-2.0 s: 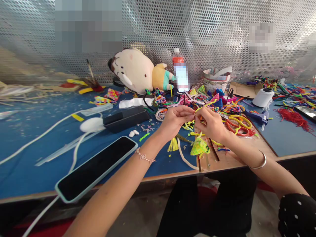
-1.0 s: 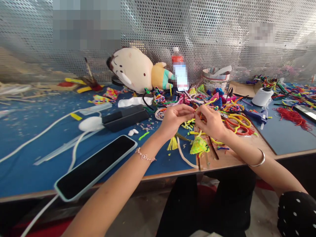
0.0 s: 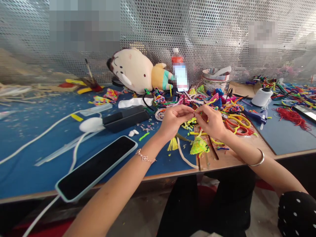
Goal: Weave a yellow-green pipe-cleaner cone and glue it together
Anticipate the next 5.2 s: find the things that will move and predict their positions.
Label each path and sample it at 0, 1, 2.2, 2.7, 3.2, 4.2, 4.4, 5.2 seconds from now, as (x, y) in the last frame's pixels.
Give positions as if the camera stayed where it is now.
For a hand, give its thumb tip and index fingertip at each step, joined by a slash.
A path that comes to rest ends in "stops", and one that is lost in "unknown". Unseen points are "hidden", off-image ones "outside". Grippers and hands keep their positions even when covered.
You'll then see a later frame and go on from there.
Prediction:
left hand: (197, 116)/(193, 112) (193, 114)/(193, 120) unknown
right hand: (197, 114)/(196, 118) (191, 117)/(193, 118) (195, 118)/(197, 118) (195, 118)/(197, 117) (197, 114)/(201, 113) (196, 115)/(197, 115) (196, 115)/(197, 115) (193, 119)/(193, 116)

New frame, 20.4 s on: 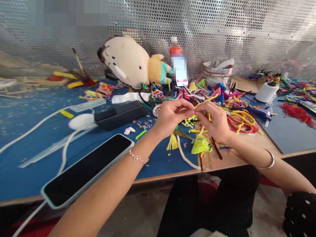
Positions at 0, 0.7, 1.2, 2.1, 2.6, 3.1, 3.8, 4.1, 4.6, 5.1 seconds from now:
left hand: (200, 113)/(193, 111) (195, 112)/(194, 119) (195, 110)/(195, 114) (135, 118)/(143, 119) (136, 121)/(142, 122) (194, 110)/(191, 108) (196, 117)/(192, 114) (197, 119)/(192, 115) (196, 122)/(192, 117) (195, 121)/(192, 117)
right hand: (196, 111)/(195, 117) (191, 116)/(194, 116) (193, 121)/(193, 114) (192, 115)/(195, 117) (193, 115)/(195, 117) (198, 113)/(197, 114) (199, 117)/(199, 124) (200, 118)/(200, 125) (198, 119)/(200, 127) (196, 118)/(199, 127)

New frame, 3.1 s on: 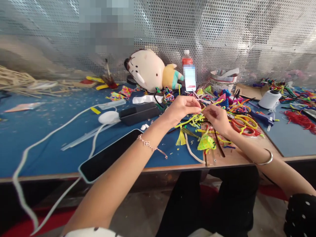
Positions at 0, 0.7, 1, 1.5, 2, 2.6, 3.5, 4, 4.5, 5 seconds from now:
left hand: (202, 111)/(199, 110) (203, 117)/(199, 114) (204, 118)/(200, 115) (203, 121)/(199, 117) (203, 120)/(199, 117) (205, 114)/(201, 113) (207, 113)/(201, 113) (201, 111)/(201, 114) stops
right hand: (204, 114)/(203, 115) (205, 117)/(205, 123) (206, 118)/(206, 124) (204, 118)/(206, 126) (203, 118)/(205, 125) (204, 114)/(204, 120) (201, 113)/(201, 115) (199, 112)/(200, 115) (200, 119)/(201, 120) (200, 119)/(200, 115)

